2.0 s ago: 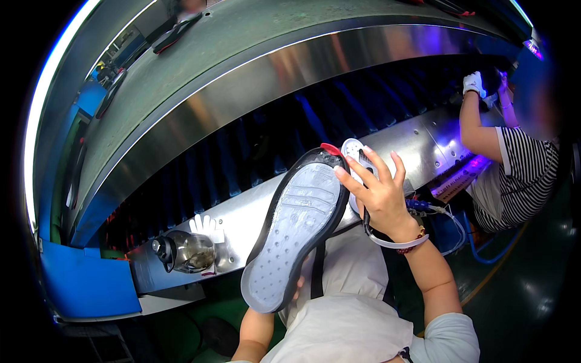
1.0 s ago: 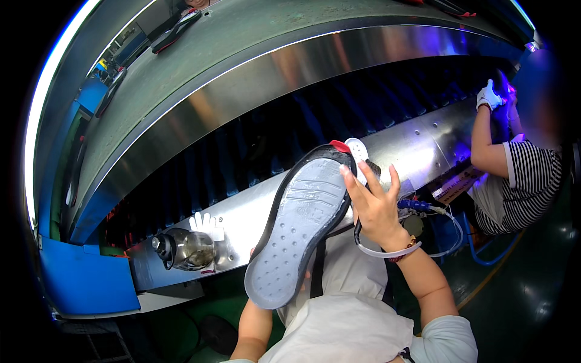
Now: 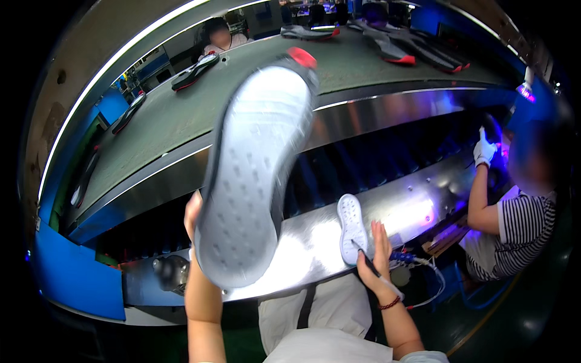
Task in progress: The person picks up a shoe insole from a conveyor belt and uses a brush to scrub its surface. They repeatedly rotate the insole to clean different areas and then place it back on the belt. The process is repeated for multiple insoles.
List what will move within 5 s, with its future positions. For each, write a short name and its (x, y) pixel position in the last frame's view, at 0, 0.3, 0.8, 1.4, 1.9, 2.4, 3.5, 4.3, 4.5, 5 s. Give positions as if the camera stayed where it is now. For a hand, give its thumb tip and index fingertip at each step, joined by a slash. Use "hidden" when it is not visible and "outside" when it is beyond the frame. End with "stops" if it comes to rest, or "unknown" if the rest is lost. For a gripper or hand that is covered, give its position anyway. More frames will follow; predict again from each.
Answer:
black and grey shoe sole with red toe: (254, 168) (217, 83) (214, 89) stops
black and grey shoe sole with red toe: (389, 47) (389, 47) (389, 47) (387, 44) (390, 66) (332, 138) (296, 265) (287, 280) stops
black-handled brush with hose: (368, 260) (362, 258) (368, 258) (363, 264) (371, 262) (382, 256) (338, 246) (331, 276) (334, 275) (342, 266)
left hand: (197, 191)/(264, 170) (196, 103)/(240, 88) (382, 76)/(357, 53) (400, 72)/(388, 67) (373, 85)/(355, 81) (301, 209)/(302, 176) (262, 238)/(285, 229) (250, 260)/(276, 248) (246, 262)/(272, 248) (246, 261)/(270, 247)
right hand: (365, 254)/(380, 224) (356, 251)/(369, 223) (357, 247)/(369, 223) (347, 281)/(354, 265) (363, 257)/(375, 234) (371, 243)/(386, 218) (317, 253)/(293, 240) (314, 286)/(292, 277) (318, 290)/(295, 283) (326, 287)/(303, 281)

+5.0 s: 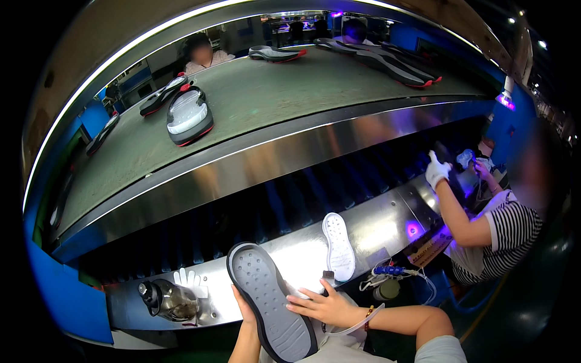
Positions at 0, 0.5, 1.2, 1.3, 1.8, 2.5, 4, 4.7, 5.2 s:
black-handled brush with hose: (327, 289) (319, 272) (321, 272) (321, 273) (318, 273) (321, 271) (329, 287) (327, 270) (328, 284)
right hand: (313, 309)/(288, 305) (301, 294)/(287, 288) (300, 294)/(289, 289) (300, 296)/(289, 291) (299, 296)/(287, 292) (300, 294)/(289, 290) (321, 307)/(306, 303) (311, 295)/(296, 288) (310, 308)/(296, 301)

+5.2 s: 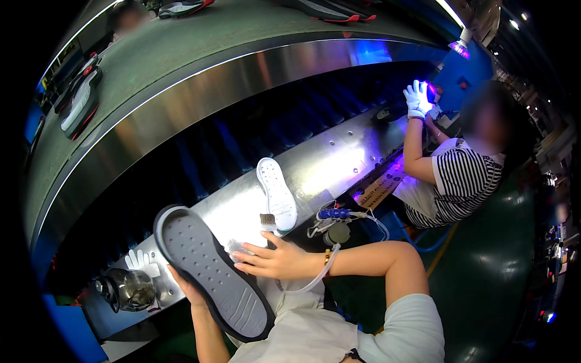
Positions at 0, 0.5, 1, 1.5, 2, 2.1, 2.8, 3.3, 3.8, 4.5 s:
black and grey shoe sole with red toe: (213, 274) (201, 280) (202, 281) (204, 255) (228, 238) (231, 239) (239, 236) (220, 240) (228, 239) (191, 227)
black-handled brush with hose: (271, 238) (288, 214) (284, 215) (282, 208) (237, 204) (237, 201) (233, 200) (248, 224) (250, 226) (256, 245)
left hand: (164, 266)/(192, 242) (152, 277)/(177, 249) (155, 275)/(182, 248) (156, 250)/(189, 221) (174, 235)/(206, 203) (179, 236)/(211, 204) (186, 225)/(223, 202) (165, 230)/(202, 201) (166, 231)/(205, 197) (135, 236)/(174, 181)
right hand: (258, 267)/(242, 262) (291, 199)/(282, 192) (288, 199)/(282, 194) (317, 179)/(274, 199) (241, 206)/(233, 196) (240, 204)/(232, 194) (222, 207)/(217, 198) (248, 232)/(239, 223) (243, 240)/(231, 228) (257, 253)/(243, 245)

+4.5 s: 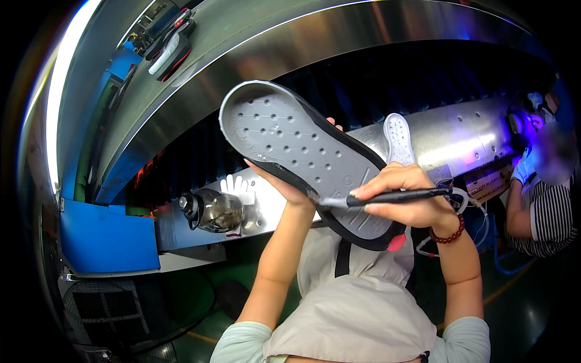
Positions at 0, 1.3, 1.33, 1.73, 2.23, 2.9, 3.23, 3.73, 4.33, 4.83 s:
black and grey shoe sole with red toe: (310, 162) (295, 137) (294, 134) (316, 111) (316, 101) (345, 98) (344, 96) (356, 96) (376, 126) (377, 179)
black-handled brush with hose: (377, 198) (398, 199) (396, 197) (395, 194) (369, 207) (370, 200) (368, 192) (374, 189) (385, 189) (417, 203)
left hand: (245, 158)/(303, 113) (218, 135)/(268, 93) (218, 134)/(267, 93) (237, 139)/(309, 103) (272, 169)/(304, 139) (288, 161)/(321, 138) (286, 156)/(319, 133) (291, 153)/(327, 135) (310, 142)/(341, 139) (325, 174)/(346, 180)
right hand: (374, 206)/(364, 194) (404, 207)/(395, 195) (401, 205)/(392, 193) (404, 195)/(395, 185) (370, 212)/(360, 199) (372, 207)/(365, 193) (371, 198)/(362, 187) (378, 197)/(368, 184) (387, 202)/(375, 189) (407, 221)/(396, 214)

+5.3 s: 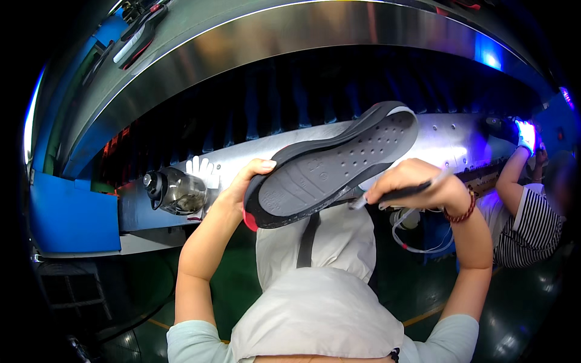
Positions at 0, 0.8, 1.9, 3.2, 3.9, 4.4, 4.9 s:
black and grey shoe sole with red toe: (331, 168) (325, 173) (330, 168) (329, 200) (347, 200) (355, 197) (355, 195)
black-handled brush with hose: (392, 194) (361, 159) (348, 178) (346, 185) (372, 187) (382, 190) (380, 189)
left hand: (268, 162)/(292, 165) (278, 143)/(324, 142) (277, 139)/(328, 132) (289, 170)/(319, 166) (310, 163)/(340, 172) (318, 78)/outside (316, 106)/(326, 68)
right hand: (387, 206)/(374, 200) (359, 164)/(355, 152) (335, 185)/(330, 170) (343, 188)/(339, 182) (371, 186)/(369, 180) (382, 192)/(382, 185) (381, 190)/(381, 184)

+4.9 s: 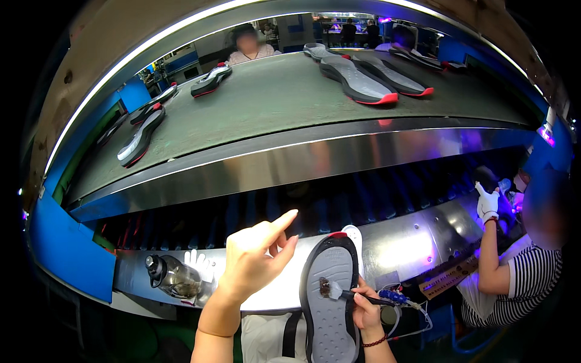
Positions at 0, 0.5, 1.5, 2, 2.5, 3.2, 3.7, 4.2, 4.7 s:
black and grey shoe sole with red toe: (330, 301) (334, 303) (334, 293) (336, 293) (338, 292) (339, 297) (338, 297) (335, 298) (327, 273)
black-handled brush with hose: (354, 296) (359, 295) (358, 290) (360, 290) (361, 290) (359, 292) (358, 295) (358, 290) (353, 281)
left hand: (289, 239)/(296, 211) (268, 185)/(212, 113) (267, 296)/(264, 273) (290, 312)/(270, 289) (302, 308)/(277, 291) (322, 305)/(324, 303) (312, 290)/(336, 296) (299, 281)/(341, 284) (287, 256)/(331, 257)
right hand: (355, 296)/(354, 291) (361, 297)/(359, 291) (360, 292)/(358, 285) (361, 291)/(359, 285) (364, 292)/(361, 286) (361, 293)/(358, 288) (362, 295)/(360, 291) (364, 296)/(363, 289) (345, 285)/(345, 271)

